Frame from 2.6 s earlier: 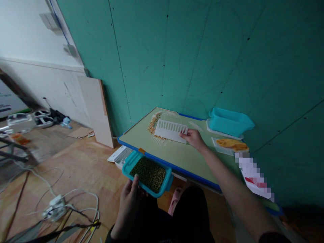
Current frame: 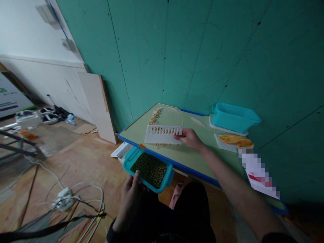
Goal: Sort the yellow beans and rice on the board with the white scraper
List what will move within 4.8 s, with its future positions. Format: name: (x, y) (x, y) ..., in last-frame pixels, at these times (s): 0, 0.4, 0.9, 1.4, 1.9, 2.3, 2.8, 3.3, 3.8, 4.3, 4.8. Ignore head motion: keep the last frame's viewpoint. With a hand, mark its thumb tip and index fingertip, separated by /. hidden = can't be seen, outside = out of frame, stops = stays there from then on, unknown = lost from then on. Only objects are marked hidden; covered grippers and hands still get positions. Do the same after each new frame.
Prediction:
white slotted plastic scraper: hidden (163, 135) (163, 136) (164, 135) (201, 149) (190, 154) (185, 153) (179, 154) (172, 156) (177, 149) (180, 153)

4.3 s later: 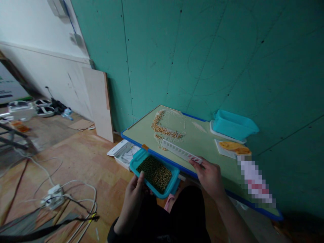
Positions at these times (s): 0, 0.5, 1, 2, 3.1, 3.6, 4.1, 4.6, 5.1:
white slotted plastic scraper: (181, 152) (183, 156) (178, 157) (171, 150) (161, 155) (159, 156) (192, 148) (178, 121) (172, 124)
right hand: (192, 160)/(188, 159) (194, 164)/(191, 162) (190, 165)/(186, 163) (181, 157)/(179, 156) (178, 165)/(171, 162) (181, 165)/(169, 159) (205, 158)/(199, 154) (186, 125)/(186, 126) (179, 128)/(180, 128)

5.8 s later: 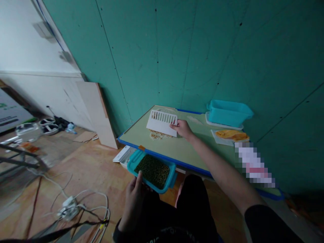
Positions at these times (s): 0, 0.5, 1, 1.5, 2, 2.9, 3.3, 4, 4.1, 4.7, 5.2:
white slotted plastic scraper: (162, 123) (158, 127) (155, 129) (151, 127) (148, 128) (146, 129) (143, 131) (141, 134) (142, 134) (143, 136) (139, 142)
teal container of green and yellow beans: (151, 171) (147, 169) (144, 169) (148, 170) (142, 168) (144, 170) (145, 170) (144, 168) (143, 169) (144, 167) (146, 168)
left hand: (143, 172)/(144, 182) (137, 172)/(139, 178) (135, 172)/(137, 180) (138, 173)/(141, 180) (132, 168)/(135, 175) (133, 171)/(137, 177) (133, 171)/(138, 177) (132, 167)/(136, 174) (133, 167)/(136, 173) stops
right hand: (169, 126)/(169, 125) (164, 129)/(165, 128) (161, 131)/(162, 130) (156, 129)/(159, 128) (153, 130)/(155, 129) (150, 131)/(153, 130) (147, 132)/(150, 131) (147, 136)/(149, 134) (147, 136)/(150, 135) (148, 141)/(150, 139) (149, 148)/(150, 148)

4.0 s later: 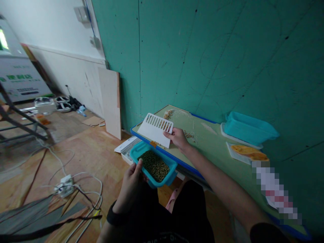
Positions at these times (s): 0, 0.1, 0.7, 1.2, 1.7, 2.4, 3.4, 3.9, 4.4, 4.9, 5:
white slotted plastic scraper: (156, 130) (156, 130) (158, 132) (153, 137) (144, 145) (168, 123) (164, 127) (163, 130) (164, 131) stops
left hand: (144, 161)/(144, 169) (144, 160)/(145, 168) (144, 160)/(145, 167) (146, 161)/(146, 168) (145, 163)/(146, 170) (146, 167)/(147, 174) (145, 167)/(147, 174) (145, 159)/(144, 168) stops
right hand: (162, 133)/(163, 132) (162, 133)/(163, 132) (163, 138)/(163, 136) (162, 145)/(163, 146) (163, 155)/(156, 151) (174, 128)/(175, 129) (171, 131)/(172, 131) (170, 132)/(172, 133) (172, 134)/(173, 133) (172, 136)/(173, 134) (173, 136)/(174, 135)

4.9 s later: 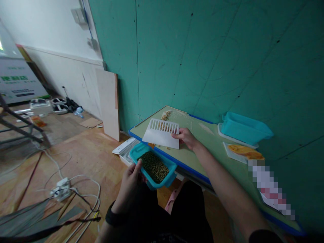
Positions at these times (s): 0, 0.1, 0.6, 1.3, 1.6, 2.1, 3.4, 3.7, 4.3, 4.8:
white slotted plastic scraper: (162, 134) (162, 134) (163, 141) (150, 149) (151, 140) (175, 135) (166, 120) (163, 121) (161, 122) (158, 122)
teal container of green and yellow beans: (153, 166) (153, 166) (155, 165) (154, 167) (152, 167) (153, 168) (153, 169) (153, 169) (143, 165) (137, 155)
left hand: (143, 161)/(143, 170) (143, 161)/(143, 169) (145, 160)/(144, 168) (145, 163)/(145, 171) (145, 166)/(145, 176) (144, 169)/(144, 177) (145, 169)/(145, 175) (145, 169)/(144, 178) (131, 162)/(132, 167) (127, 146)/(125, 153)
right hand: (170, 136)/(171, 135) (170, 137)/(172, 136) (172, 147)/(171, 148) (168, 158)/(161, 155) (167, 153)/(161, 150) (187, 142)/(185, 141) (170, 124)/(170, 124) (169, 125)/(169, 124) (166, 126)/(166, 125) (164, 127)/(164, 125)

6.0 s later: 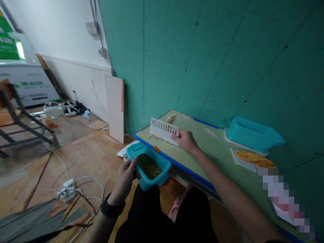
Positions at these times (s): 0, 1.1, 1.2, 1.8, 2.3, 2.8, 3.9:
white slotted plastic scraper: (165, 132) (164, 163) (170, 154) (173, 139) (171, 142) (154, 150) (167, 138)
teal container of green and yellow beans: (148, 165) (152, 168) (152, 167) (144, 163) (143, 160) (144, 160) (139, 158)
left hand: (139, 156)/(137, 165) (146, 163)/(145, 172) (144, 163)/(144, 171) (135, 158)/(135, 165) (134, 154)/(134, 161) (134, 155)/(133, 162) (129, 152)/(129, 160)
right hand: (172, 137)/(171, 135) (185, 173)/(173, 168) (185, 164)/(177, 160) (180, 145)/(180, 146) (180, 149)/(179, 150) (168, 156)/(164, 155) (176, 143)/(175, 142)

